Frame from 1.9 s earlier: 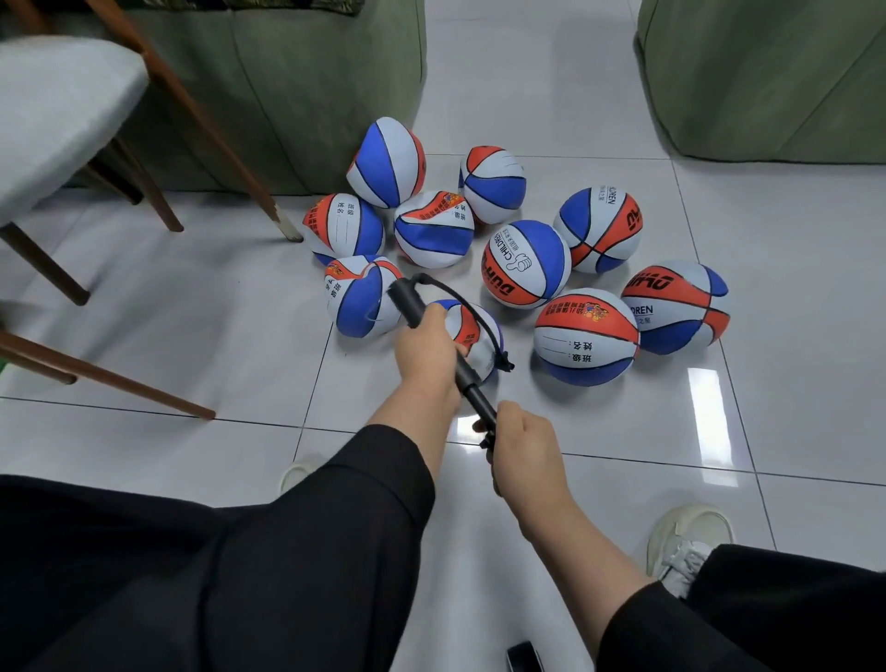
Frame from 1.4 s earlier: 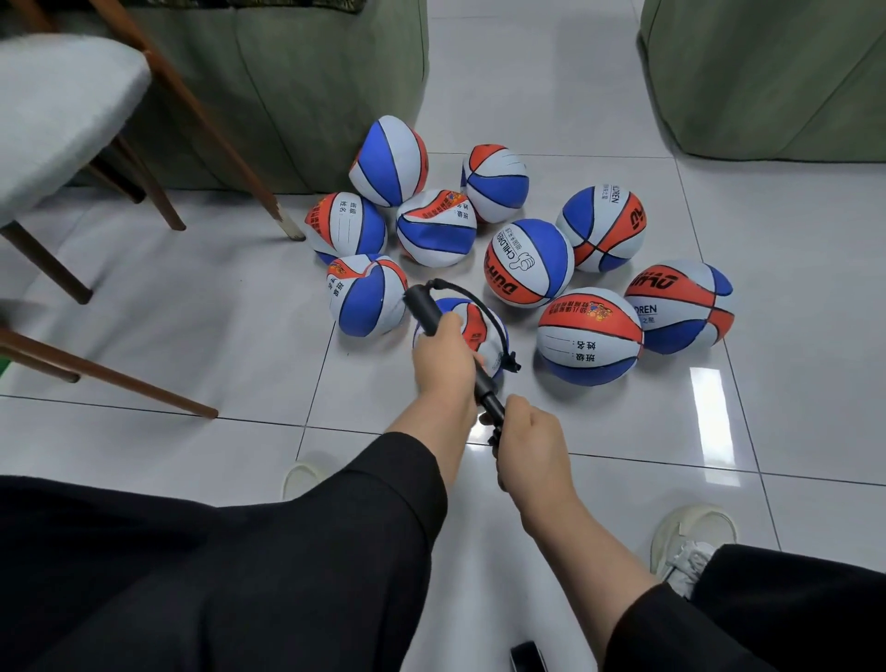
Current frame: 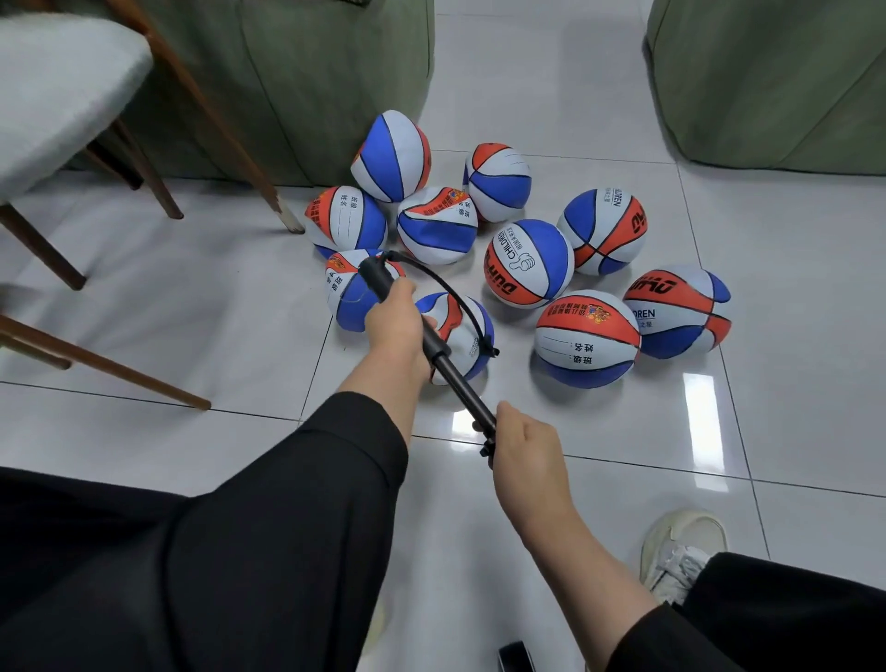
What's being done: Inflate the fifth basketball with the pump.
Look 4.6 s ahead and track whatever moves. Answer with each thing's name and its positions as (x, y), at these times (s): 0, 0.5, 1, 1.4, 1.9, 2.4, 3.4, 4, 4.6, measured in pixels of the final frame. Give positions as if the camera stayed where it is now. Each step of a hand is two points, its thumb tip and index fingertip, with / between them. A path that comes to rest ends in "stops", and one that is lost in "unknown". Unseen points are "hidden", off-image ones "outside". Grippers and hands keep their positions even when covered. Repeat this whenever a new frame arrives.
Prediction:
black hand pump with hose: (424, 339) (455, 346) (437, 344) (461, 346) (436, 341) (463, 341) (428, 338) (458, 337) (468, 344)
left hand: (417, 285)/(421, 301) (458, 309)/(465, 327) (435, 300)/(439, 314) (462, 312)/(471, 327) (434, 294)/(439, 307) (469, 308)/(473, 319) (421, 286)/(426, 299) (460, 303)/(460, 311) (473, 310)/(474, 326)
right hand: (505, 411)/(487, 441) (504, 379)/(493, 412) (515, 413)/(509, 454) (510, 385)/(503, 424) (508, 414)/(508, 451) (506, 393)/(499, 431) (507, 418)/(511, 453) (511, 394)/(499, 426) (515, 399)/(502, 429)

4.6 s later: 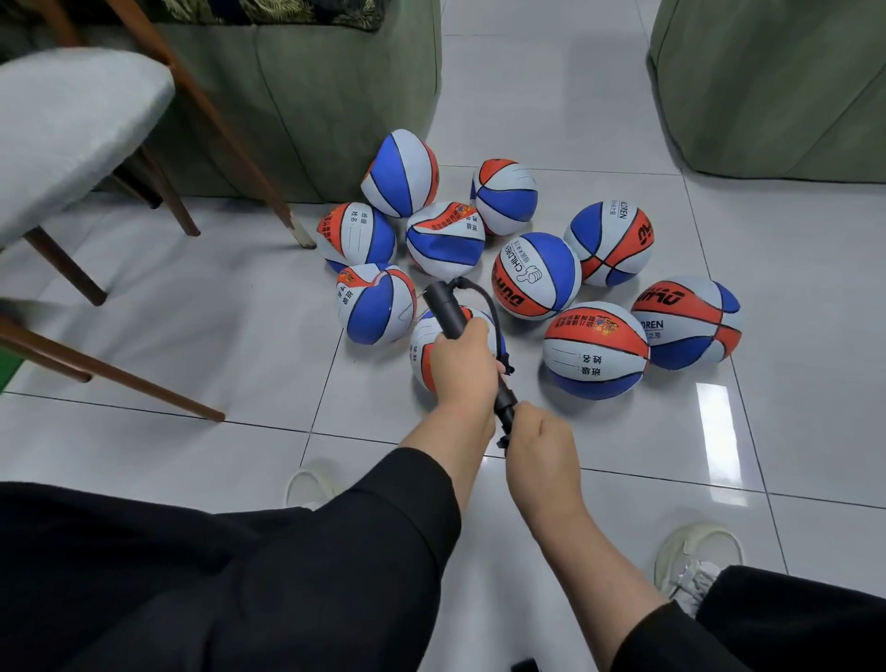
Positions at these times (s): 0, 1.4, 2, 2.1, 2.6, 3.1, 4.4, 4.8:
black hand pump with hose: (476, 358) (474, 347) (460, 345) (469, 347) (475, 355) (469, 352) stops
left hand: (481, 324)/(483, 340) (478, 312)/(481, 327) (457, 303)/(458, 313) (475, 307)/(477, 320) (475, 292)/(474, 308) (461, 296)/(453, 292) (451, 296)/(448, 298) (454, 299)/(452, 307)
right hand: (523, 411)/(511, 441) (522, 418)/(518, 441) (513, 426)/(507, 456) (523, 418)/(517, 446) (515, 416)/(501, 444) (515, 425)/(508, 451) (513, 421)/(504, 448) (516, 416)/(504, 439)

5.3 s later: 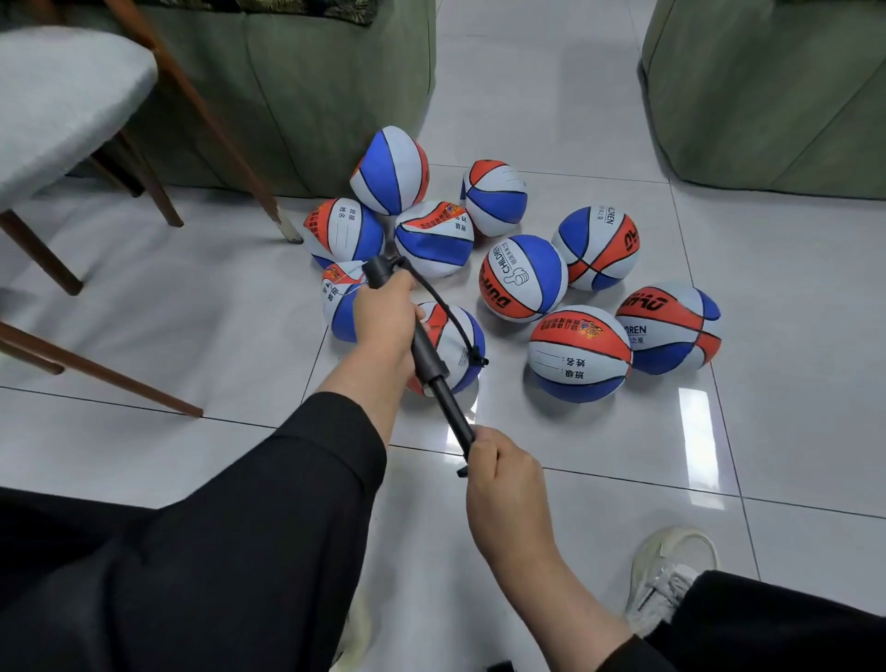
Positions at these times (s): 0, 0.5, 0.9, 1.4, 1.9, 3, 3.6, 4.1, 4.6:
black hand pump with hose: (421, 349) (444, 361) (417, 350) (447, 357) (443, 352) (448, 358) (444, 355) (421, 354) (454, 380)
left hand: (413, 283)/(407, 288) (437, 309)/(435, 313) (409, 286)/(406, 292) (440, 303)/(438, 308) (433, 291)/(432, 297) (442, 304)/(440, 310) (432, 296)/(432, 301) (410, 284)/(406, 288) (442, 325)/(444, 330)
right hand: (486, 443)/(469, 453) (494, 410)/(481, 438) (485, 438)/(463, 450) (493, 413)/(474, 437) (503, 421)/(479, 434) (491, 412)/(477, 438) (492, 421)/(484, 446) (487, 447)/(453, 456) (503, 429)/(495, 457)

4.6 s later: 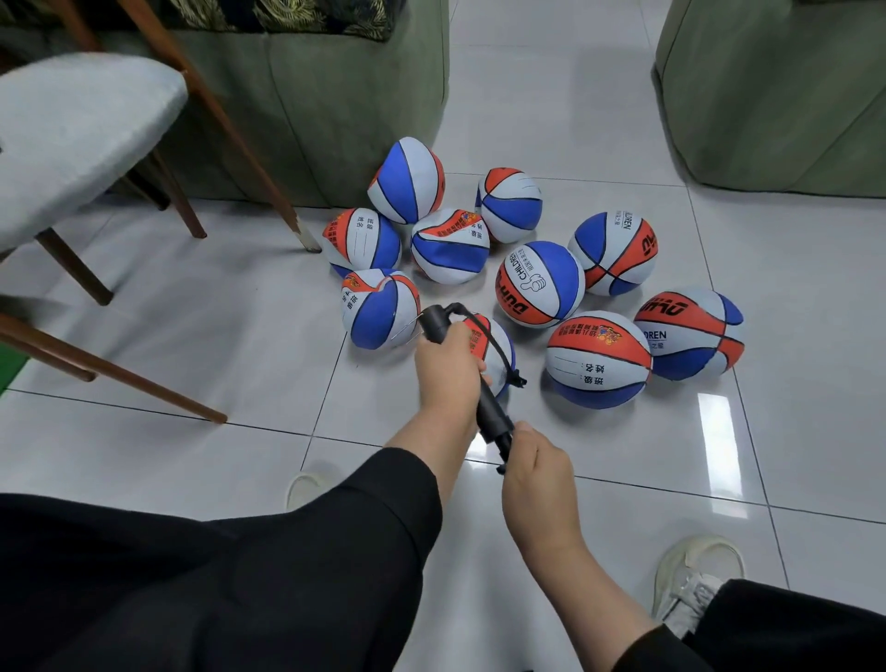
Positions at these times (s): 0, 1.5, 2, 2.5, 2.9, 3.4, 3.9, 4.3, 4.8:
black hand pump with hose: (475, 387) (443, 357) (450, 360) (478, 371) (440, 350) (466, 362) (449, 360) (456, 361) (464, 360)
left hand: (462, 333)/(464, 337) (428, 288)/(429, 297) (437, 291)/(437, 300) (466, 312)/(470, 325) (434, 276)/(433, 287) (455, 299)/(457, 313) (439, 291)/(439, 302) (442, 296)/(444, 309) (455, 299)/(455, 310)
right hand: (524, 436)/(518, 464) (512, 433)/(481, 440) (514, 435)/(484, 453) (529, 422)/(515, 452) (513, 449)/(484, 449) (522, 426)/(490, 439) (526, 442)/(493, 439) (530, 436)/(496, 426) (515, 415)/(494, 442)

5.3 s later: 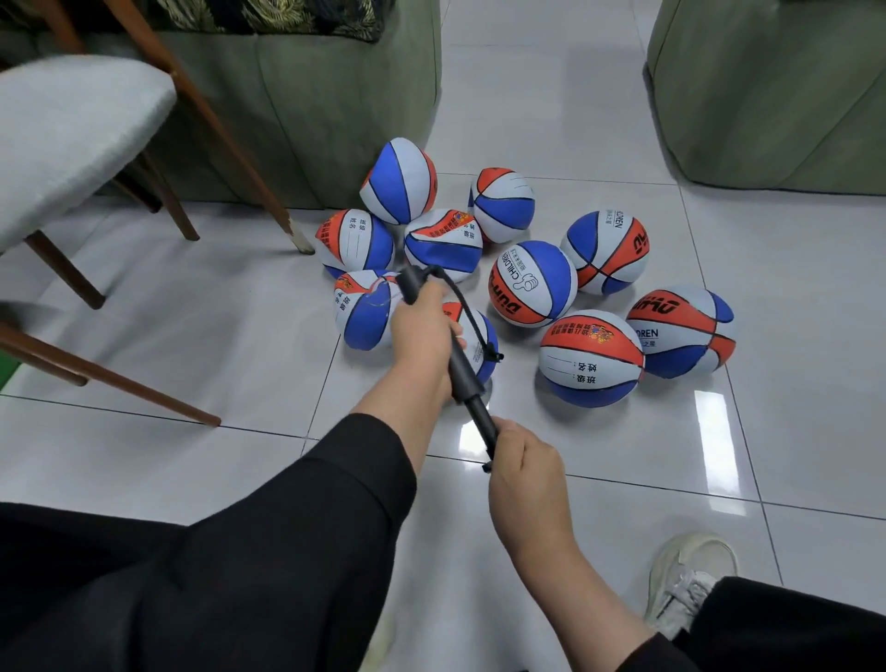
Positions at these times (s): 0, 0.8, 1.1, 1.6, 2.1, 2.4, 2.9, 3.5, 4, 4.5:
black hand pump with hose: (453, 359) (419, 352) (453, 373) (417, 390) (436, 377) (457, 353) (434, 341) (435, 334) (447, 338) (463, 346)
red, white and blue basketball: (453, 351) (453, 351) (453, 351) (453, 351) (460, 334) (468, 312) (451, 303) (460, 323) stops
left hand: (442, 290)/(443, 305) (403, 278)/(407, 290) (440, 312)/(444, 327) (421, 358)/(423, 362) (439, 335)/(443, 348) (456, 319)/(457, 324) (427, 307)/(432, 320) (428, 300)/(431, 317) (434, 296)/(433, 313) (459, 319)/(467, 330)
right hand: (511, 432)/(479, 443) (515, 450)/(480, 429) (515, 433)/(480, 429) (471, 403)/(456, 422) (499, 370)/(518, 354) (495, 349)/(502, 345) (479, 333)/(494, 327) (470, 353)/(464, 369) (520, 385)/(509, 374) (491, 348)/(497, 368)

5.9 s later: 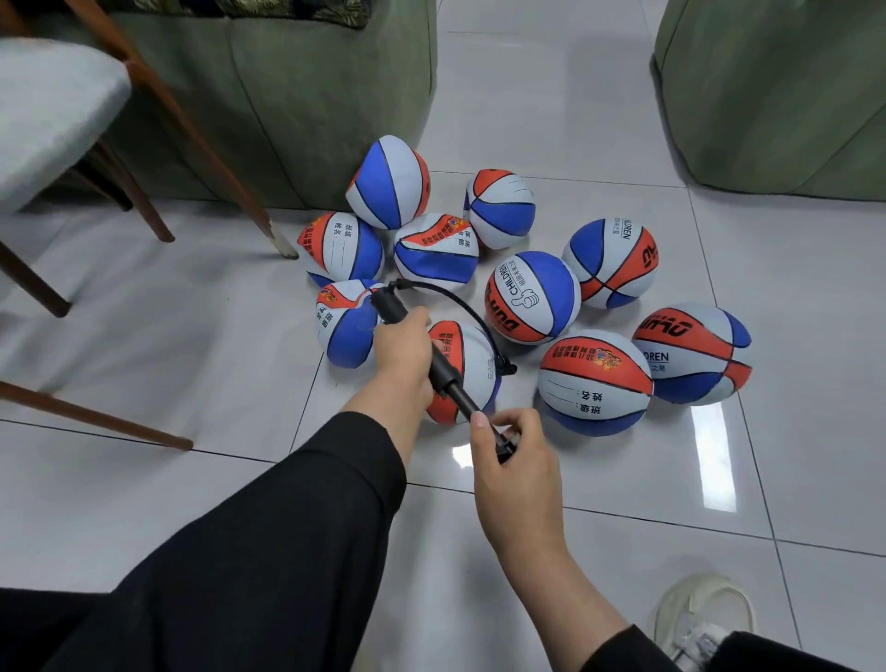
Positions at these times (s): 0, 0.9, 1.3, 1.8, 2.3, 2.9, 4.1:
black hand pump with hose: (435, 363) (478, 355) (428, 357) (465, 368) (443, 358) (434, 393) (426, 368)
red, white and blue basketball: (451, 370) (451, 370) (451, 370) (451, 370) (451, 370) (451, 370) (438, 324)
left hand: (425, 321)/(419, 325) (483, 319)/(476, 326) (417, 305)/(413, 312) (467, 338)/(471, 348) (431, 314)/(431, 322) (438, 357)/(435, 362) (428, 326)/(432, 332)
right hand: (476, 414)/(488, 428) (479, 393)/(505, 381) (488, 407)/(492, 419) (506, 382)/(504, 396) (516, 389)/(509, 406) (516, 382)/(518, 380) (472, 347)/(490, 362)

